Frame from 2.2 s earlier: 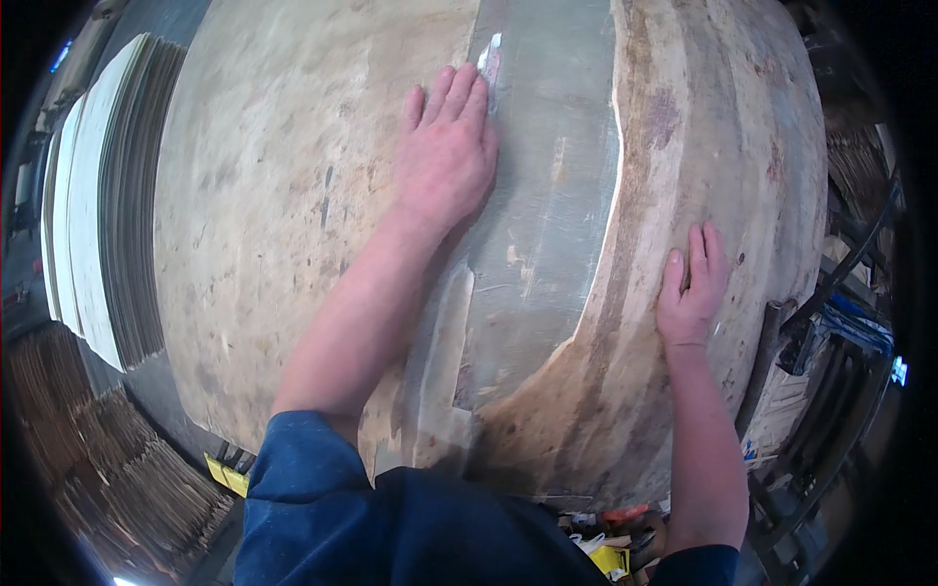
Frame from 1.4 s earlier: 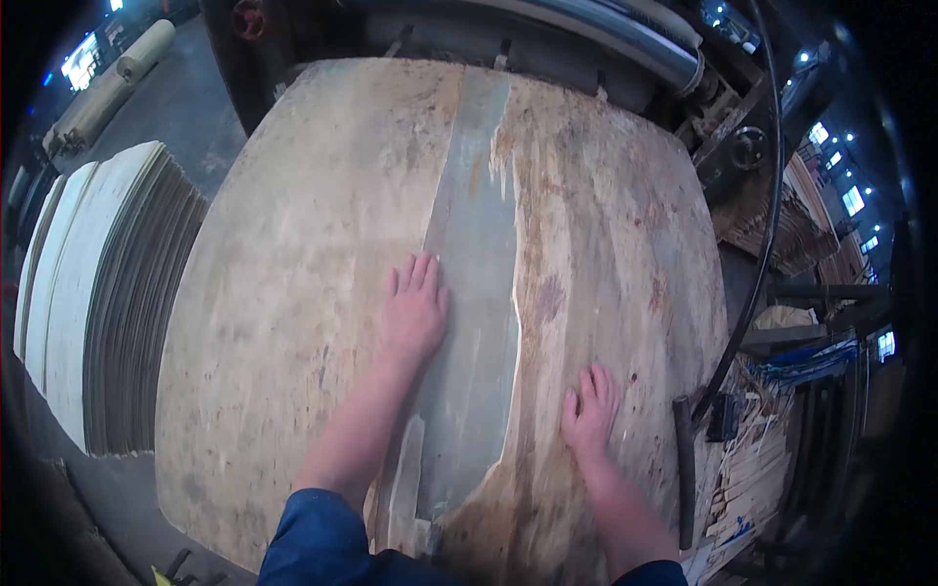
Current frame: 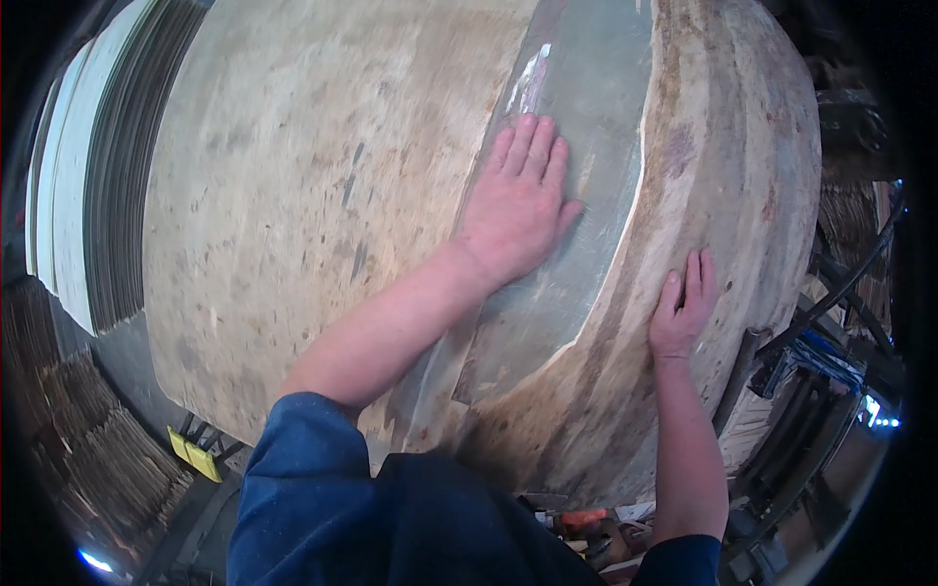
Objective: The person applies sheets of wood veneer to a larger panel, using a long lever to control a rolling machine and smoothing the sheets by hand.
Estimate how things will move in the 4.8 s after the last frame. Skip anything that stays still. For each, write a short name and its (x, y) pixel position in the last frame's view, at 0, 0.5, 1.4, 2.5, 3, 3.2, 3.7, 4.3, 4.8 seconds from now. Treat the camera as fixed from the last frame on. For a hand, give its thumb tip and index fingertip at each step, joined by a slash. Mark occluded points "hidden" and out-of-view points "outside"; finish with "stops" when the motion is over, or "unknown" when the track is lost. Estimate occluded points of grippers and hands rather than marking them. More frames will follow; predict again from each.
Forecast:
left hand: (573, 202)/(559, 137) (579, 201)/(562, 137) (557, 181)/(547, 121) (671, 142)/(658, 87) (683, 90)/(662, 41) (677, 79)/(657, 34) (683, 116)/(668, 67) (673, 266)/(675, 213) (673, 280)/(672, 240)

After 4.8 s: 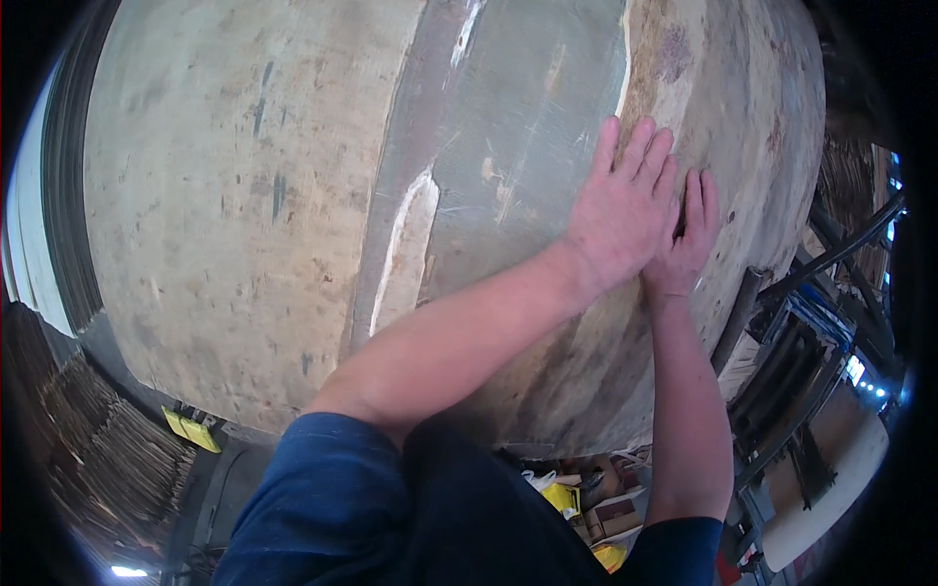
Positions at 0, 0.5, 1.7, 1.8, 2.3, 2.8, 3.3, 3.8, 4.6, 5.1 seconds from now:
left hand: (671, 205)/(668, 158) (659, 213)/(674, 175) (625, 234)/(633, 214) (613, 250)/(620, 229) (582, 325)/(589, 304) (571, 314)/(604, 266) (555, 319)/(587, 253) (573, 332)/(596, 260) (619, 345)/(618, 253) (562, 389)/(595, 337)

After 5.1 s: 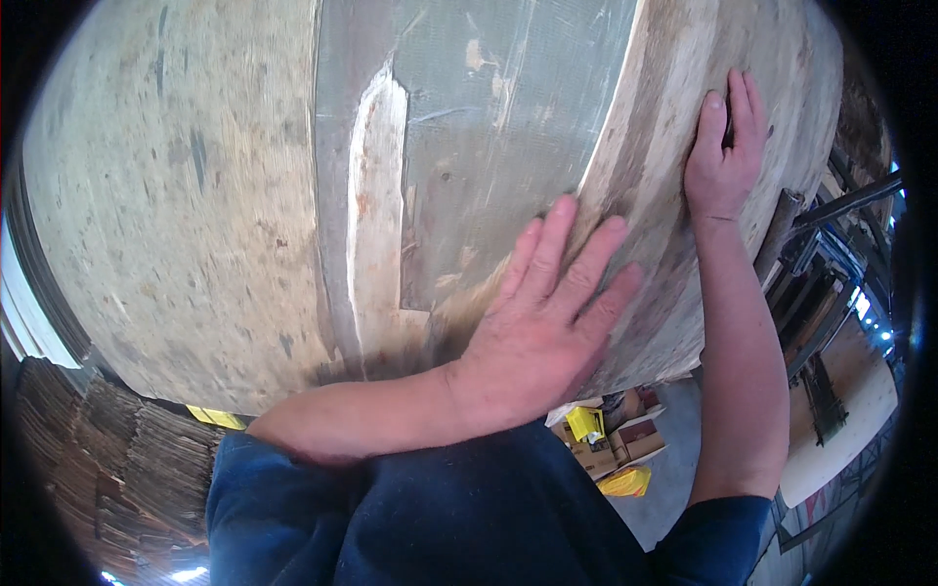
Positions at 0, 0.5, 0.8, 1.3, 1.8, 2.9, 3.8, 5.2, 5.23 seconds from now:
left hand: (594, 338)/(633, 275) (599, 377)/(641, 326) (565, 365)/(601, 319) (527, 368)/(549, 321) (491, 318)/(473, 275) (459, 279)/(424, 209) (437, 194)/(420, 111) (456, 416)/(449, 397) (455, 418)/(448, 399)
right hand: (711, 98)/(731, 73) (713, 97)/(732, 72) (716, 96)/(734, 71) (710, 82)/(728, 62) (691, 59)/(715, 36) (571, 348)/(587, 331) (435, 396)/(431, 393) (480, 399)/(476, 399) (478, 397)/(474, 398)

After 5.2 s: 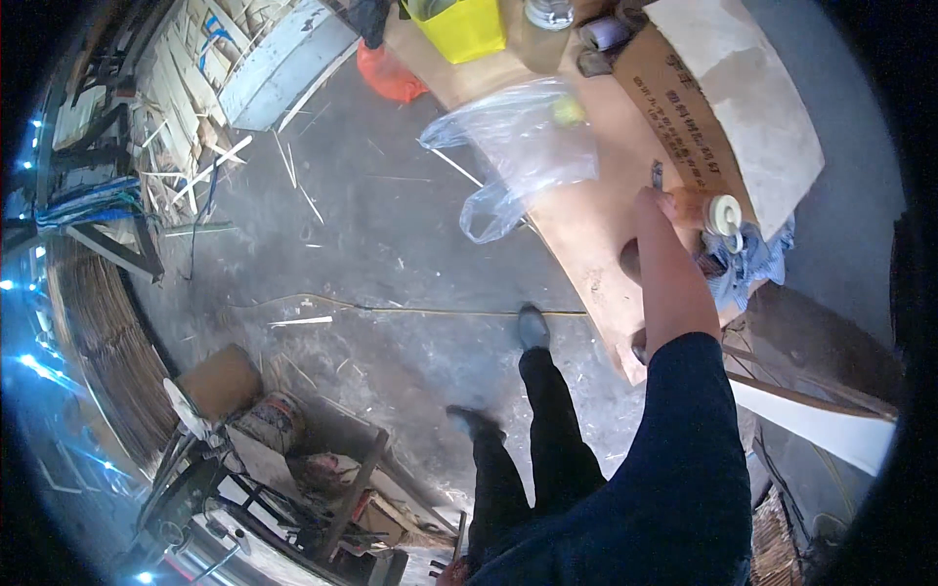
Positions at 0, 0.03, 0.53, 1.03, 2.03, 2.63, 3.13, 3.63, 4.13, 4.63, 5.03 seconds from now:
grey metal utility knife: (657, 176) (657, 176) (596, 189) (443, 495) outside outside outside outside stops
left hand: (457, 563)/(452, 554) (460, 562)/(456, 553) (483, 564)/(480, 556) (503, 551)/(503, 540) outside outside outside outside outside stops
right hand: (615, 209)/(622, 208) (617, 206)/(624, 207) (586, 187)/(587, 190) (495, 388)/(502, 384) outside outside outside stops

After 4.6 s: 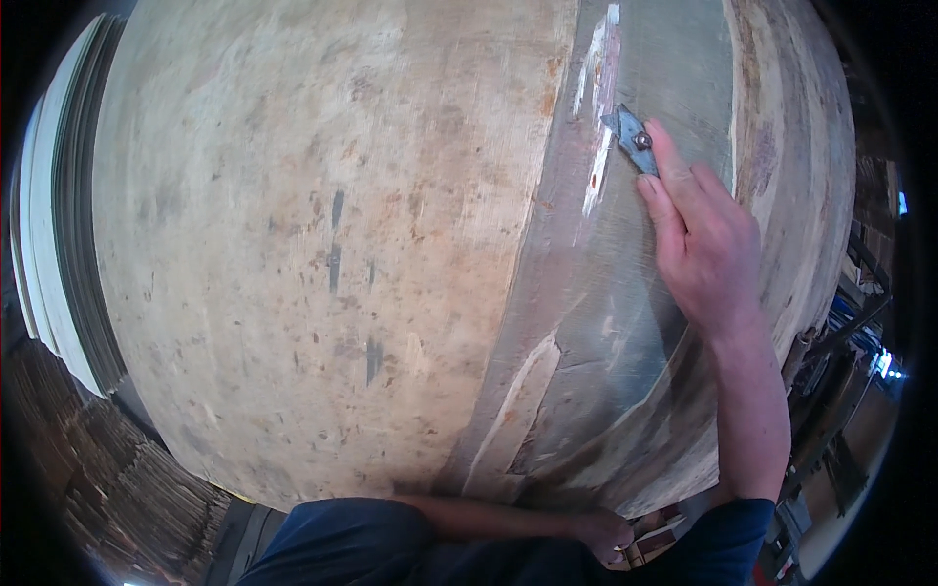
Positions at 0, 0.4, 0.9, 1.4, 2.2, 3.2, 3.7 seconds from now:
grey metal utility knife: (635, 144) (627, 175) (635, 212) (633, 150) (624, 211) (601, 272) (634, 157)
right hand: (654, 188)/(651, 126) (648, 223)/(647, 158) (648, 257)/(645, 199) (654, 198)/(648, 137) (628, 262)/(639, 191) (634, 293)/(626, 237) (640, 203)/(652, 144)

